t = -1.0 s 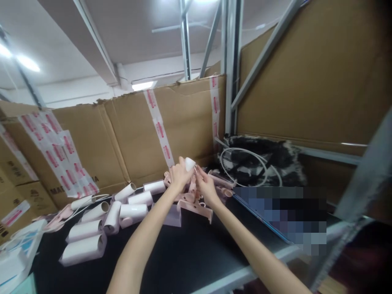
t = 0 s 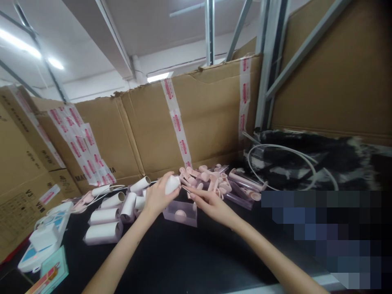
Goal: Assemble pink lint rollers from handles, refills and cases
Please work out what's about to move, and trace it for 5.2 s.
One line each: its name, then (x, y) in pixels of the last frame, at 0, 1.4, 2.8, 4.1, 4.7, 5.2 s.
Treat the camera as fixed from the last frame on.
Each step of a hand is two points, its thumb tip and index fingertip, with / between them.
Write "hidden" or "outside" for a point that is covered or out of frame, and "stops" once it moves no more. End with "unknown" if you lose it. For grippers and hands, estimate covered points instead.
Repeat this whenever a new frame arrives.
white lint refill roll: (172, 185) (167, 197) (152, 245) (139, 220) (138, 219) (144, 221)
translucent purple case: (181, 213) (181, 213) (159, 250) hidden (142, 223) (147, 228)
thin screwdriver: (189, 189) (185, 195) (212, 171) (66, 224) (82, 225) (82, 225)
left hand: (177, 186)/(173, 172) (175, 199)/(168, 187) (159, 258)/(163, 227) (153, 236)/(154, 235) (152, 239)/(156, 232) (130, 225)/(134, 213)
right hand: (190, 195)/(181, 186) (188, 198)/(182, 200) (212, 177)/(210, 171) (71, 219)/(68, 224) unknown

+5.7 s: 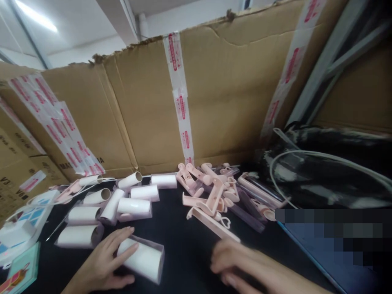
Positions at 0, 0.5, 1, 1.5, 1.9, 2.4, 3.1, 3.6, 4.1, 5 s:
white lint refill roll: (141, 259) (135, 259) (176, 229) (175, 225) (175, 215) (166, 236) (170, 235) (165, 250) (159, 250) (158, 259)
translucent purple case: (148, 254) (136, 251) (161, 217) (138, 236) (148, 247) (119, 239) stops
round pink end cap: hidden hidden hidden hidden (169, 236) (169, 236) (163, 269) (150, 263) hidden hidden
round pink end cap: hidden hidden hidden hidden hidden (168, 204) (168, 204) (168, 204) (168, 204) (166, 243)
left hand: (127, 265)/(137, 246) (125, 255)/(126, 226) (155, 232)/(178, 225) (132, 238)/(128, 218) (132, 255)/(135, 232) outside/(162, 286) (166, 259)/(174, 252) outside/(156, 225) outside/(153, 224) (167, 282)/(166, 246)

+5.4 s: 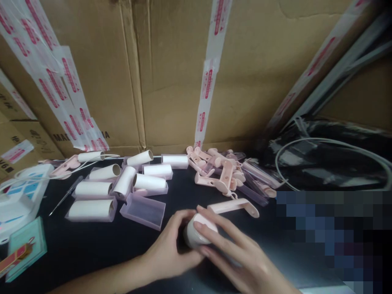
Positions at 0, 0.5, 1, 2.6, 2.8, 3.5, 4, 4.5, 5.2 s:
white lint refill roll: (198, 232) (207, 243) (229, 204) (188, 224) (195, 229) (193, 279) outside outside (186, 242)
pink roller frame: (234, 206) (238, 207) (189, 204) (206, 237) (211, 243) (217, 285) outside outside (202, 235)
round pink end cap: (206, 223) (211, 234) (243, 191) hidden hidden hidden hidden hidden (188, 211)
left hand: (203, 255)/(195, 214) (227, 216)/(224, 209) (207, 190)/(197, 199) (190, 202)/(193, 202) (200, 213)/(194, 205) outside/(189, 262) outside/(188, 290) outside/(195, 290) (216, 283)/(182, 198)
right hand: (210, 243)/(195, 224) (207, 258)/(207, 241) (219, 218)/(244, 184) (209, 201)/(200, 196) (213, 203)/(203, 199) (222, 289)/(192, 250) unknown

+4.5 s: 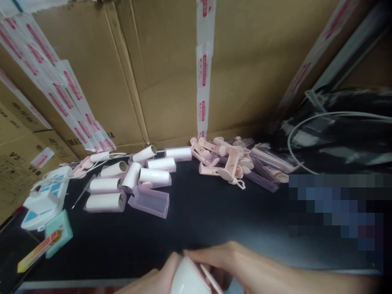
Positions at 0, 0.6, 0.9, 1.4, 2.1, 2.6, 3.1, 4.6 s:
white lint refill roll: (190, 279) (182, 224) (182, 225) (223, 192) (181, 222) (169, 222) (166, 224) (177, 227)
translucent purple case: (149, 202) (149, 202) (149, 202) (162, 205) (194, 246) (180, 231) (169, 230) (181, 230)
pink roller frame: (211, 279) (200, 220) (198, 220) (233, 170) (182, 205) (175, 212) (174, 217) (179, 216)
round pink end cap: hidden (186, 199) (184, 202) (213, 163) (163, 208) hidden hidden hidden
left hand: outside/(196, 266) (207, 256)/(181, 187) (198, 259)/(170, 188) (160, 218)/(167, 195) (175, 243)/(177, 202) (173, 238)/(170, 202) (171, 235)/(168, 200) (168, 233)/(168, 202)
right hand: outside/(188, 262) (197, 226)/(173, 204) (191, 222)/(180, 230) (226, 173)/(213, 164) (182, 212)/(178, 194) (174, 221)/(168, 208) (171, 236)/(164, 211) (181, 195)/(183, 194)

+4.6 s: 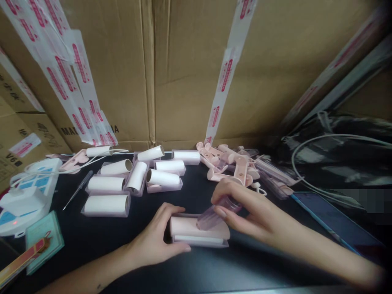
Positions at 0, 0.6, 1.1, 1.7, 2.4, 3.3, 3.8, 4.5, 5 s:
white lint refill roll: (197, 240) (189, 247) (197, 240) (192, 250) (197, 256) (204, 260) (188, 250) (196, 141) (186, 150)
translucent purple case: (200, 243) (193, 255) (205, 253) (198, 260) (202, 267) (207, 267) (189, 256) (196, 146) (185, 153)
pink roller frame: (198, 228) (194, 238) (208, 237) (193, 236) (205, 247) (207, 251) (198, 240) (197, 132) (187, 144)
translucent purple handle: (214, 215) (208, 224) (211, 221) (205, 228) (206, 223) (196, 224) (191, 225) (197, 118) (190, 132)
pink cap with heart loop: hidden (261, 191) (261, 191) (261, 191) (236, 220) (215, 216) (196, 212) (198, 96) (193, 115)
white refill in purple case: (186, 157) (186, 157) (186, 157) (186, 157) (186, 157) (186, 157) (186, 157) (186, 162) (194, 166)
left hand: (186, 246)/(184, 210) (201, 273)/(179, 218) unknown
right hand: (217, 208)/(216, 206) (206, 221)/(214, 234) (209, 219)/(222, 228) (265, 179)/(277, 190) (253, 236)/(238, 223) (206, 228)/(181, 221) (242, 191)/(208, 167) (193, 171)/(194, 159) (199, 173)/(192, 155)

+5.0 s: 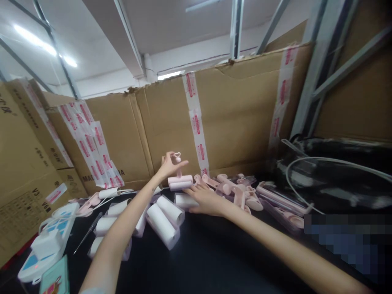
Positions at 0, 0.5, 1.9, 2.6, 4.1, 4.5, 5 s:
white lint refill roll: (160, 224) (149, 217) (221, 222) (221, 222) (269, 230) (285, 254) (278, 253)
translucent purple case: (160, 234) hidden (194, 247) (159, 245) (153, 245) stops
round pink end cap: hidden hidden hidden (230, 211) (276, 213) (291, 236) (284, 236)
left hand: (186, 163)/(176, 154) (153, 222)/(145, 200) (180, 267)/(214, 267) (168, 255)/(162, 223) (250, 285)/(240, 239) outside/(248, 248) outside/(246, 243)
right hand: (191, 209)/(183, 191) (148, 224)/(147, 209) (210, 230)/(196, 229) (226, 211)/(216, 203) (274, 228)/(258, 204) (287, 256)/(268, 229) (281, 256)/(263, 231)

